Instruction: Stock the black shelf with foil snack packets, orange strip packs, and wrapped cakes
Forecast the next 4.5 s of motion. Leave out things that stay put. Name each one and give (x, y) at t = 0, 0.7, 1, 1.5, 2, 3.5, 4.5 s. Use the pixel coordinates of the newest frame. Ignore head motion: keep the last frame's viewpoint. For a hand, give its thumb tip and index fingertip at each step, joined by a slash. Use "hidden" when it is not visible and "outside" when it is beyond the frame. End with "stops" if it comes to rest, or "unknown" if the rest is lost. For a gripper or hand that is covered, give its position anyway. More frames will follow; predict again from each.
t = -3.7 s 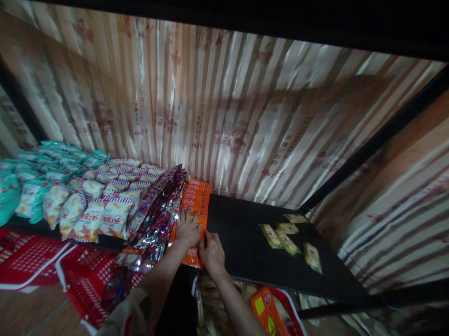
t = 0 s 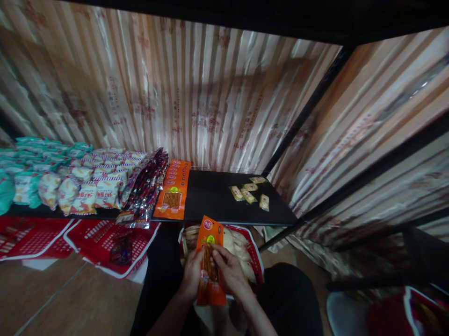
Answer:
orange snack strip pack: (210, 261) (198, 246) (188, 234) (180, 217) (175, 210) (174, 214) (173, 213)
right hand: (213, 251)/(209, 246) (205, 238)/(204, 238) (196, 227)/(195, 226) (187, 211)/(186, 210) (184, 204)/(185, 200) (182, 204)/(186, 198) (182, 207)/(183, 200)

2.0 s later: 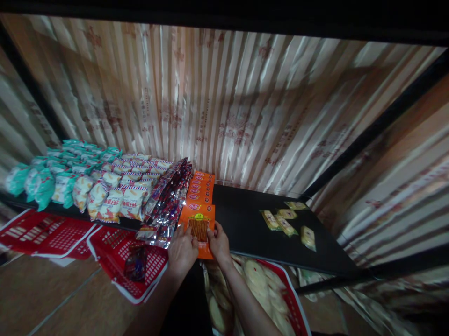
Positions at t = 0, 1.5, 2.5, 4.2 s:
left hand: (193, 238)/(190, 228) (203, 217)/(202, 207) (204, 220)/(205, 208) (205, 203)/(205, 203)
right hand: (210, 228)/(210, 222) (206, 226)/(210, 218) (206, 230)/(207, 221) (226, 185)/(220, 183)

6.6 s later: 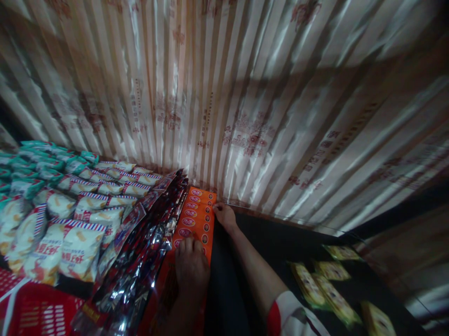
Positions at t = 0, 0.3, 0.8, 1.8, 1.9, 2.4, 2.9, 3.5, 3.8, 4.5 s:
left hand: (199, 249)/(201, 250) (200, 249)/(202, 249) (200, 249)/(202, 248) (199, 249)/(202, 247) (199, 249)/(202, 247) (200, 247)/(203, 245) (199, 248)/(200, 241) stops
right hand: (215, 207)/(213, 208) (216, 208)/(214, 209) (215, 209)/(214, 210) (219, 225)/(218, 220) (218, 226)/(216, 221) (217, 225)/(215, 221) (215, 226)/(214, 219) (215, 226)/(214, 218) (215, 226)/(216, 217) (209, 228)/(207, 220)

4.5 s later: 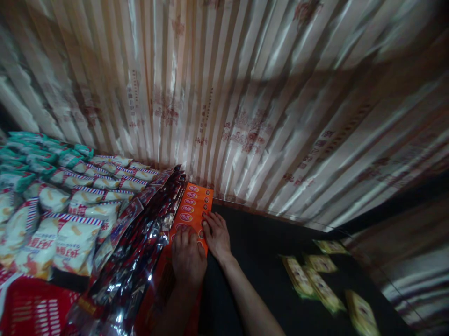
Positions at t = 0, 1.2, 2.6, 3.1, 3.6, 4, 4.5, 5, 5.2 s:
left hand: (197, 243)/(196, 233) (207, 260)/(213, 254) (198, 251)/(197, 238) (192, 240)/(190, 224) (194, 239)/(191, 224) (193, 238)/(191, 224) (193, 238)/(191, 224) (202, 241)/(200, 227) (212, 250)/(213, 235)
right hand: (206, 223)/(204, 215) (225, 249)/(220, 238) (226, 235)/(221, 223) (221, 229)/(219, 219) (220, 229)/(218, 219) (218, 226)/(216, 217) (218, 225)/(216, 217) (231, 239)/(227, 228) (259, 264)/(261, 247)

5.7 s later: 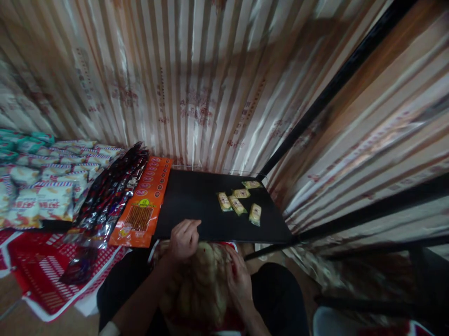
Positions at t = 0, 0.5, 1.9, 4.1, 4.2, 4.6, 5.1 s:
round white wrapped cake with red label: hidden (206, 254) (214, 256) (219, 275) (217, 271) (208, 244) (199, 210)
left hand: (193, 230)/(202, 223) (194, 270)/(197, 256) (202, 280)/(203, 261) (213, 275)/(212, 264) (209, 272)/(209, 261) (201, 243)/(198, 233) (192, 214)/(191, 205)
right hand: (228, 261)/(224, 248) (214, 270)/(211, 257) (213, 268)/(217, 251) unknown

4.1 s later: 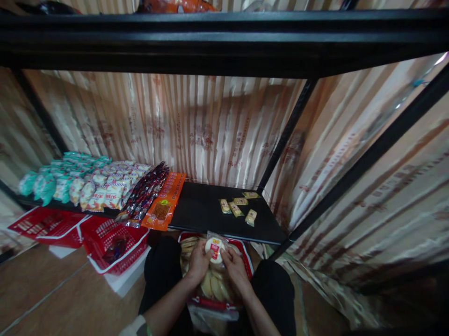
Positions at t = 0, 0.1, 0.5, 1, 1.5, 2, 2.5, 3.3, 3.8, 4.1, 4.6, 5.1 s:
round white wrapped cake with red label: (215, 250) (213, 247) (207, 227) (204, 208) (199, 193) (195, 183) (192, 180) stops
left hand: (210, 251)/(211, 244) (208, 249)/(208, 242) (203, 228)/(201, 222) (198, 211)/(198, 206) (197, 197)/(195, 192) (196, 191)/(196, 186) (195, 190)/(194, 186) (196, 191)/(197, 186) (207, 210)/(209, 202) (211, 233)/(214, 223) (218, 273)/(222, 261) (214, 271)/(217, 264)

